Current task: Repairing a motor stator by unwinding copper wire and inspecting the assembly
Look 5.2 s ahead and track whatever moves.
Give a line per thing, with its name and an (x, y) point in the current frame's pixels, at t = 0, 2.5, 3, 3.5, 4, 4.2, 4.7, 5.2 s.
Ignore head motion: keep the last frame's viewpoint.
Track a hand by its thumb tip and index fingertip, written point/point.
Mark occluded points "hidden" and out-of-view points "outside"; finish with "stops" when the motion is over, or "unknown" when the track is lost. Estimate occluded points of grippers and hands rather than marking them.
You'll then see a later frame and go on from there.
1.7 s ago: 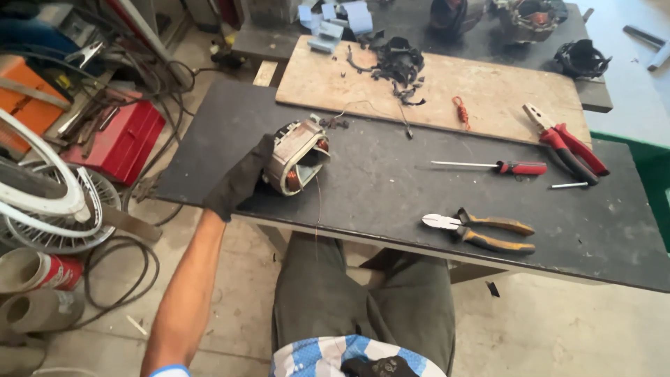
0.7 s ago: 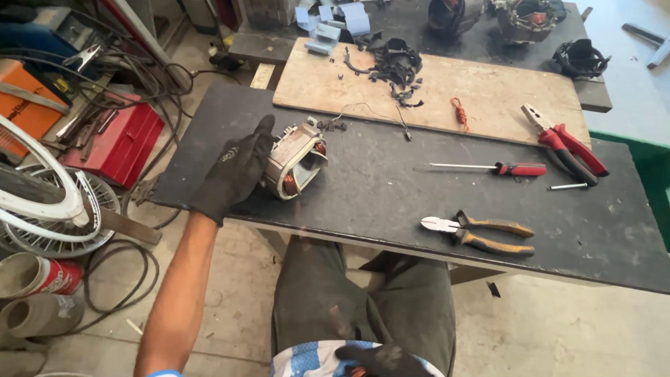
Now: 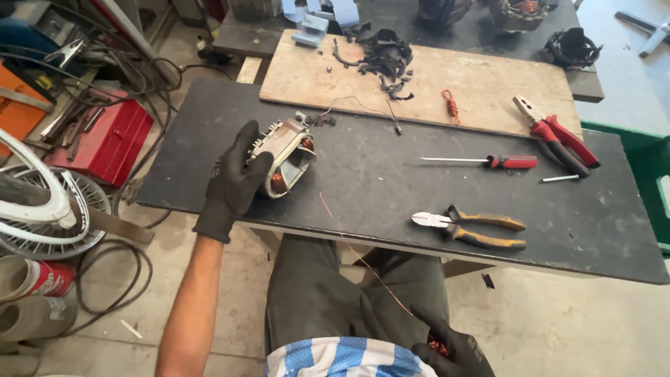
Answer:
motor stator with pale frame and copper windings: (283, 158) (266, 115) (264, 120) stops
wound bundle of copper wire: (438, 347) hidden (424, 371) (386, 326) (370, 302) (368, 302) (365, 297) (378, 323)
left hand: (265, 155)/(254, 126) (264, 117)/(242, 93) outside/(420, 329) (370, 324)/(372, 320) (367, 320)/(365, 324) (356, 333)/(365, 320) (348, 328)/(361, 321) (342, 338)/(370, 316)

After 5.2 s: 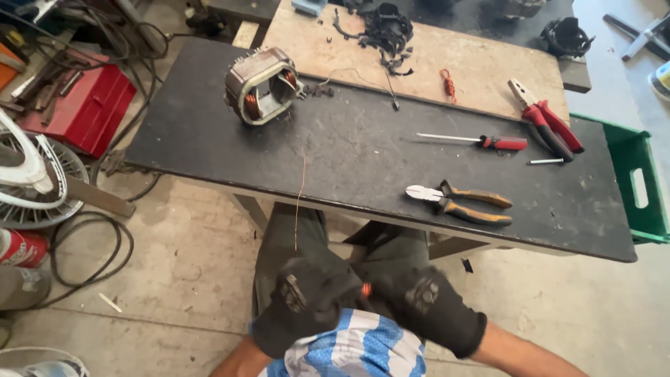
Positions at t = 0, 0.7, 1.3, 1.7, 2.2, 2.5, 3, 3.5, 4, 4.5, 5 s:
wound bundle of copper wire: (365, 289) (345, 209) (325, 126) (318, 110) (295, 141) (299, 160) (298, 162) (319, 167) hidden hidden hidden
left hand: (330, 303)/(358, 283) (326, 223)/(337, 221) (315, 168)/(318, 169) (299, 138)/(304, 133) (265, 144)/(287, 116) (287, 149)/(296, 144) (292, 150)/(300, 146) (283, 64)/(233, 17) (293, 74)/(263, 51) stops
right hand: (362, 291)/(358, 278) (369, 231)/(357, 212) (350, 141)/(358, 143) (344, 124)/(340, 116) (315, 137)/(323, 161) (321, 192)/(325, 172) (301, 179)/(287, 117) (304, 169)/(301, 173) (295, 187)/(305, 221) (317, 203)/(331, 242) (326, 226)/(340, 259)

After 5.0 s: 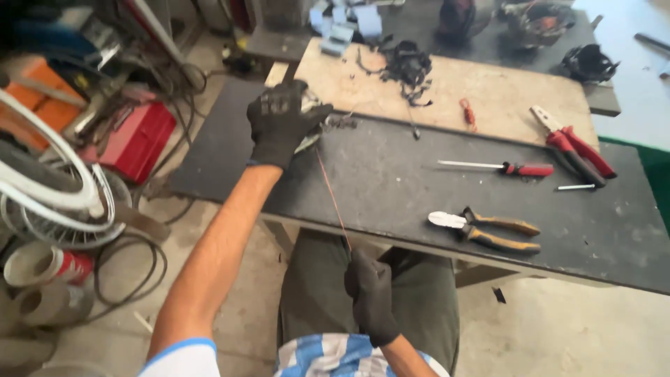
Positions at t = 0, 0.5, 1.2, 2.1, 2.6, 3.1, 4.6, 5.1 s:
motor stator with pale frame and copper windings: (307, 115) (307, 115) (305, 116) (292, 110) stops
wound bundle of copper wire: hidden (378, 268) (373, 271) (394, 227) (359, 232) (356, 154) (339, 154) (333, 168)
left hand: (330, 108)/(304, 92) (330, 108)/(306, 91) (330, 108)/(305, 98) (375, 237)/(381, 226) (346, 209)/(363, 211) (335, 202)/(356, 184) (336, 164)/(335, 160) (328, 171)/(321, 182)
right hand: (357, 251)/(371, 283) (381, 249)/(374, 275) (384, 255)/(371, 241) (404, 241)/(399, 222) (369, 246)/(368, 230) (373, 165)/(374, 156) (361, 160)/(361, 161) (353, 165)/(349, 163)

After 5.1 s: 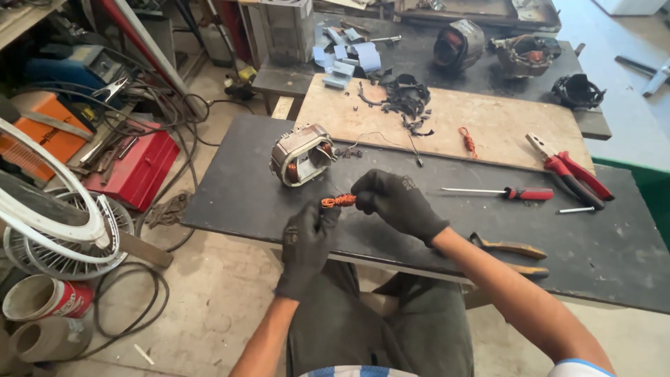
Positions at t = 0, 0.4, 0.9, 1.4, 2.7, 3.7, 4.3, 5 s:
motor stator with pale frame and copper windings: (303, 155) (303, 155) (303, 155) (315, 157) (343, 203) (346, 201) (350, 202) (352, 206)
wound bundle of copper wire: (338, 200) (336, 202) hidden hidden (368, 234) (471, 358) (397, 364) (309, 372)
left hand: (334, 204)/(327, 213) (329, 204)/(330, 202) (329, 141)/(307, 118) (342, 144)/(310, 129) (326, 157)/(323, 160) (341, 208)/(334, 199) (345, 208)/(331, 205) (342, 218)/(329, 193)
right hand: (358, 197)/(354, 194) (333, 214)/(338, 187) (340, 180)/(335, 202) (346, 201)/(345, 241) (363, 233)/(364, 222) (450, 336)/(443, 329) unknown

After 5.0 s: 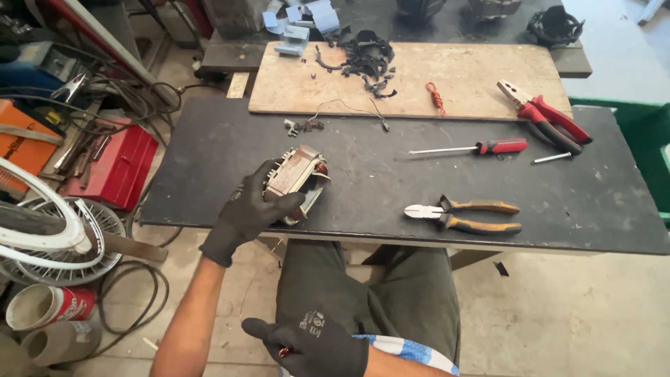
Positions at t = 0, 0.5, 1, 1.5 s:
wound bundle of copper wire: (284, 352) (317, 338) (485, 337) (447, 342)
left hand: (298, 195)/(287, 170) (295, 195)/(268, 144) (294, 194)/(276, 153) (295, 191)/(269, 148)
right hand: (283, 338)/(247, 321) (316, 338)/(303, 329) (456, 325)/(438, 311) (420, 337)/(411, 335)

